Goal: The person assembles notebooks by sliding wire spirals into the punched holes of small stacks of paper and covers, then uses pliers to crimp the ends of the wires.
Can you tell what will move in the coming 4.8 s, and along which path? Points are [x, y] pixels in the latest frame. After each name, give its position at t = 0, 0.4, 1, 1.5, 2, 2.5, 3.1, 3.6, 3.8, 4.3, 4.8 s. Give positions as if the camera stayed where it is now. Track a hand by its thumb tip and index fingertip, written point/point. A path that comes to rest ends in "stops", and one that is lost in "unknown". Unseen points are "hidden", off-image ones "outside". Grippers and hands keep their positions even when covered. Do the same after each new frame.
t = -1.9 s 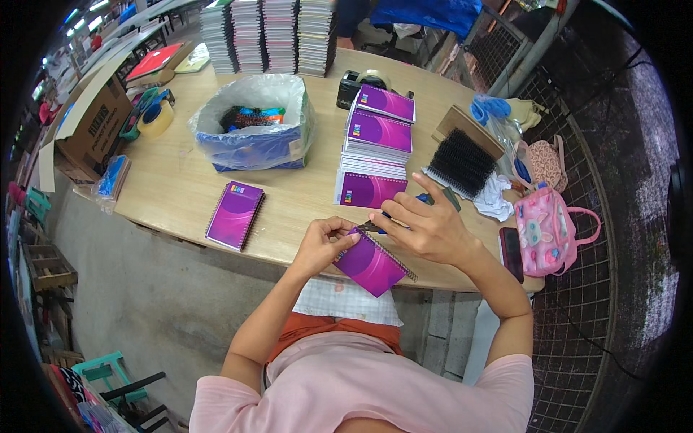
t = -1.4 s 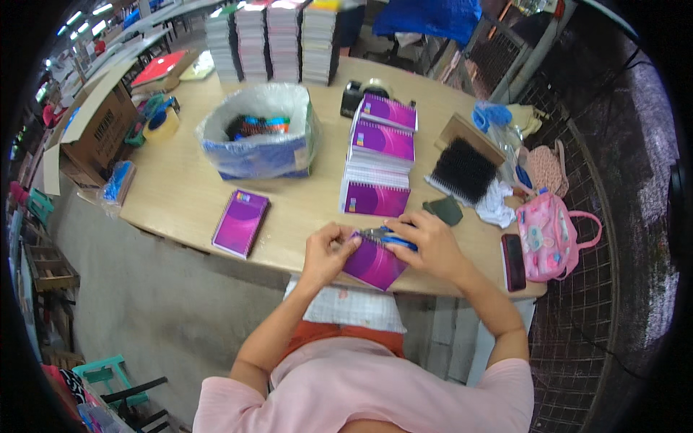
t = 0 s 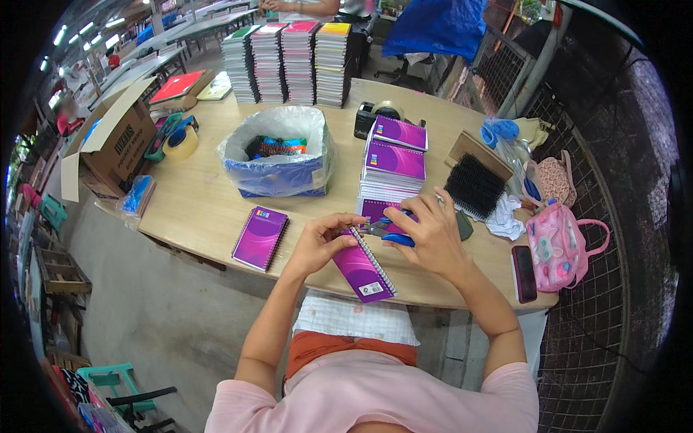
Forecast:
purple spiral notebook: [362, 266] [360, 270] [363, 271] [340, 212] [340, 156] [392, 244] [257, 226] [267, 236] [267, 238] [258, 237] [258, 237]
blue-handled pliers: [388, 231] [384, 231] [384, 230] [435, 223] [444, 249] [443, 248] [475, 250] [483, 261] [482, 260] [475, 259] [482, 262]
left hand: [356, 244]/[363, 221] [357, 248]/[364, 223] [360, 243]/[363, 222] [322, 173]/[320, 164] [315, 122]/[324, 109] [383, 234]/[387, 208] [239, 204]/[238, 196] [247, 218]/[249, 210] [247, 221]/[248, 212] [368, 213]/[354, 196] [365, 224]/[359, 208]
right hand: [389, 244]/[389, 214] [385, 244]/[386, 218] [396, 230]/[385, 211] [416, 236]/[422, 207] [439, 245]/[429, 239] [409, 252]/[426, 240] [461, 250]/[474, 242] [472, 266]/[489, 256] [471, 266]/[488, 254] [476, 231]/[485, 225] [412, 240]/[431, 222]

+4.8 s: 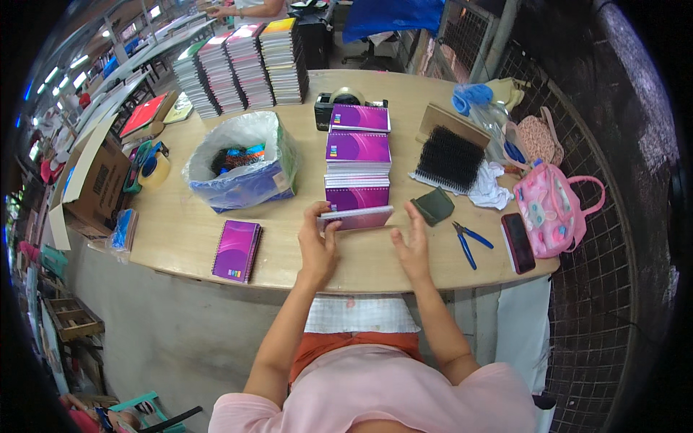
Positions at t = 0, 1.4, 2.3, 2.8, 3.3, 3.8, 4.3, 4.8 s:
purple spiral notebook: [355, 219] [352, 236] [357, 235] [359, 235] [360, 235] [358, 237] [371, 244] [374, 246]
dark green rubber pad: [433, 206] [433, 206] [433, 206] [433, 206] [433, 206] [433, 206] [418, 229] [401, 233]
black wire spiral: hidden [442, 171] [415, 223] [410, 231] [401, 231] [392, 236] [423, 250] [425, 255]
left hand: [335, 221]/[325, 205] [349, 231]/[342, 222] [355, 234]/[345, 228] [355, 233]/[346, 227] [358, 235]/[347, 227] [360, 236]/[351, 228] [376, 245]/[359, 232] [377, 242]/[356, 228]
right hand: [387, 227]/[404, 206] [442, 177]/[444, 171] [407, 224]/[400, 215] [398, 236]/[393, 228] [390, 239]/[391, 222] [385, 239]/[390, 219] [412, 231]/[408, 226] [405, 222]/[409, 224]

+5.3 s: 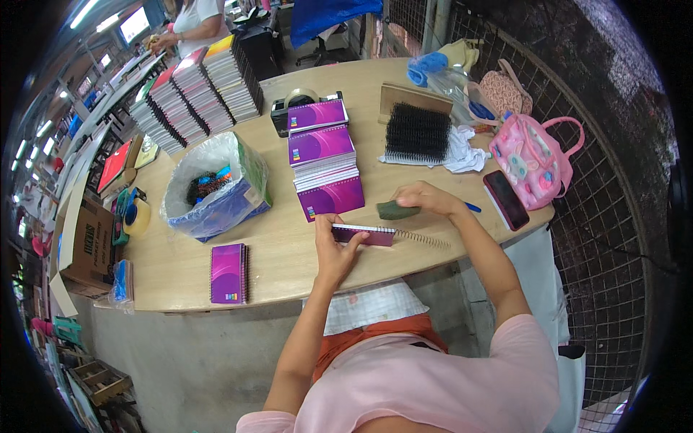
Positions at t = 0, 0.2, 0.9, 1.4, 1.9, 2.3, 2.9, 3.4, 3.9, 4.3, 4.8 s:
purple spiral notebook: [363, 235] [366, 234] [373, 234] [372, 234] [373, 241] [361, 238] [365, 250] [361, 248] [339, 236] [344, 253] [345, 257]
blue-handled pliers: [469, 207] [469, 207] [469, 207] [469, 207] [469, 207] [448, 209] [320, 224] [341, 224] [356, 225] [343, 214] [340, 218]
dark green rubber pad: [397, 209] [394, 210] [387, 209] [379, 208] [395, 182] [408, 181] stops
black wire spiral: [414, 237] [409, 236] [401, 229] [388, 226] [375, 230] [363, 222] [370, 235] [366, 231] [347, 217] [354, 242] [355, 248]
left hand: [365, 232]/[341, 222] [368, 234]/[344, 226] [371, 233]/[348, 223] [347, 233]/[329, 213] [346, 235]/[326, 213] [333, 230]/[312, 207] [339, 235]/[316, 206] [333, 235]/[304, 212] [340, 230]/[329, 218] [332, 227]/[332, 201] [334, 231]/[331, 206]
right hand: [400, 205]/[399, 214] [393, 208]/[395, 213] [381, 210]/[385, 213] [376, 203]/[375, 213] [393, 188]/[398, 182] [451, 213]/[463, 192] [366, 218]/[348, 203] [370, 220]/[370, 198] [354, 239]/[354, 218] [362, 221]/[360, 188] [364, 223]/[354, 198]

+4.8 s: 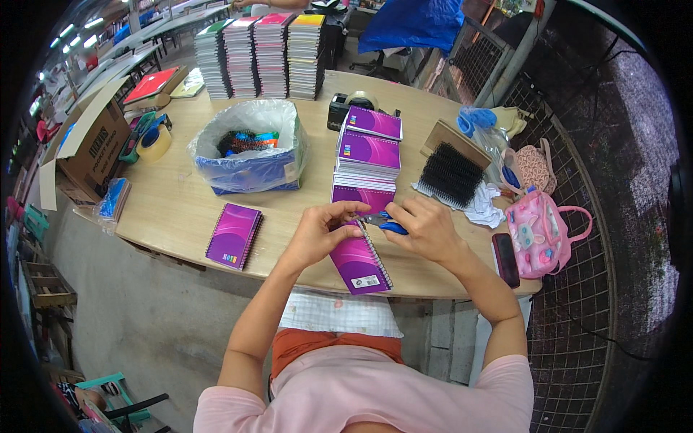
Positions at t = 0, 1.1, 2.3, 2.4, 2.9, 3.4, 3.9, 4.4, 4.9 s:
purple spiral notebook: [360, 260] [292, 144] [234, 232] stops
purple spiral notebook: [364, 201] [364, 201] [364, 201] [364, 201] [364, 201] [348, 202] [358, 237] [362, 235] [370, 229]
blue-handled pliers: [384, 222] [397, 216] [428, 258] [434, 255] [450, 245] [476, 235] stops
black wire spiral: [375, 254] [298, 126] [216, 231] stops
black wire spiral: hidden hidden hidden hidden hidden hidden [448, 184] [423, 226] [420, 228]
left hand: [359, 233]/[365, 209] [269, 118]/[262, 107] [252, 268]/[252, 256] [251, 268]/[251, 256] [315, 224]/[302, 205] [324, 201]/[319, 185] [346, 235]/[346, 227] [350, 230]/[348, 225] [360, 226]/[357, 217]
right hand: [387, 236]/[387, 210] [412, 220]/[418, 203] [435, 255]/[444, 242] [440, 255]/[450, 241] [448, 244]/[461, 227] [443, 194]/[444, 188] [448, 181]/[446, 172] [413, 226]/[410, 218] [409, 229]/[408, 221]

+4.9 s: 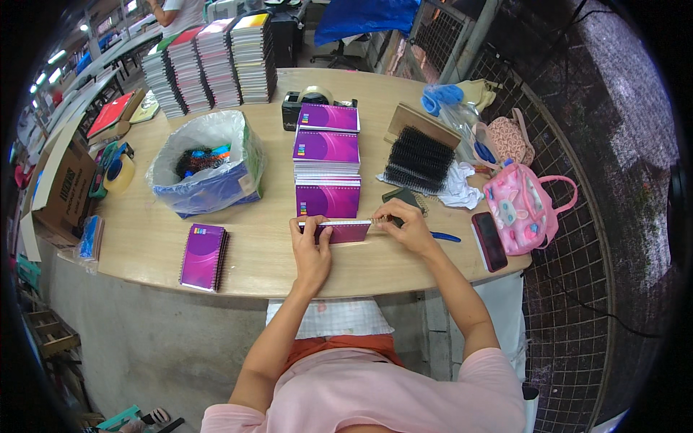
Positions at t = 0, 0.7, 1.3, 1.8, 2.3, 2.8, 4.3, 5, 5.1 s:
purple spiral notebook: [338, 231] [340, 229] [356, 224] [345, 224] [345, 228] [343, 233] [360, 252] [369, 259] [370, 262]
dark green rubber pad: [401, 201] [401, 201] [401, 201] [401, 201] [401, 201] [401, 201] [374, 238] [359, 237] [358, 234]
black wire spiral: [392, 222] [391, 219] [389, 217] [384, 214] [383, 221] [375, 228] [393, 256] [382, 257] [383, 258]
left hand: [328, 228]/[324, 220] [330, 226]/[326, 220] [340, 224]/[335, 215] [342, 224]/[329, 214] [346, 225]/[330, 216] [347, 233]/[332, 224] [359, 252]/[339, 235] [343, 248]/[324, 223] [345, 249]/[326, 223]
right hand: [380, 224]/[378, 216] [379, 219]/[378, 215] [377, 223]/[381, 215] [379, 219]/[379, 209] [374, 224]/[375, 217] [365, 233]/[365, 220] [378, 232]/[369, 231] [369, 229]/[363, 232] [367, 232]/[363, 232]

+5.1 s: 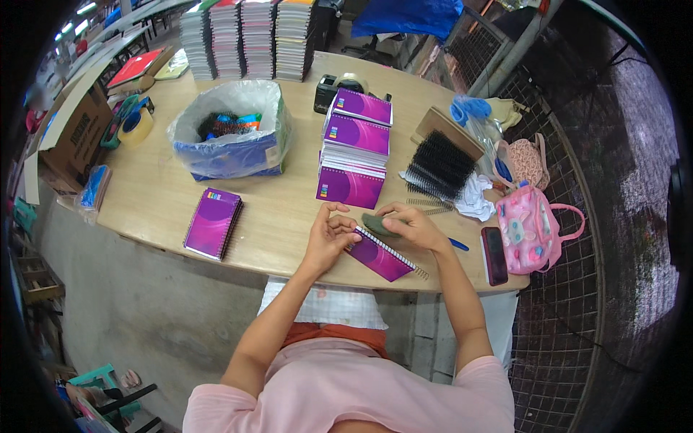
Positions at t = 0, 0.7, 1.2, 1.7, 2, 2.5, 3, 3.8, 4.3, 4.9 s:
purple spiral notebook: [380, 255] [366, 252] [359, 255] [349, 250] [344, 226] [347, 269] [331, 260] [327, 263] [316, 229] [304, 189]
blue-handled pliers: [456, 244] [444, 247] [369, 227] [358, 226] [397, 243] [371, 262] [355, 223] [350, 222] [373, 212] [368, 231]
dark green rubber pad: [382, 224] [378, 242] [378, 242] [378, 242] [378, 242] [378, 242] [378, 242] [378, 242] [378, 242] hidden
black wire spiral: [394, 253] [378, 241] [371, 241] [357, 233] [360, 241] [366, 256] [345, 253] [343, 253] [333, 216] hidden
left hand: [358, 238]/[344, 210] [343, 233]/[328, 196] [341, 232]/[327, 195] [333, 226]/[312, 192] [348, 273]/[351, 259] [348, 244]/[356, 228] [322, 233]/[333, 206] [322, 231]/[322, 209] [305, 193]/[300, 175] [296, 132]/[309, 125]
right hand: [384, 225]/[378, 224] [438, 252]/[454, 236] [379, 235]/[371, 210] [367, 235]/[366, 213] [402, 240]/[395, 222] [359, 262]/[371, 242] [360, 229]/[365, 195] [362, 223]/[352, 194] [369, 225]/[376, 189] [389, 221]/[351, 213]

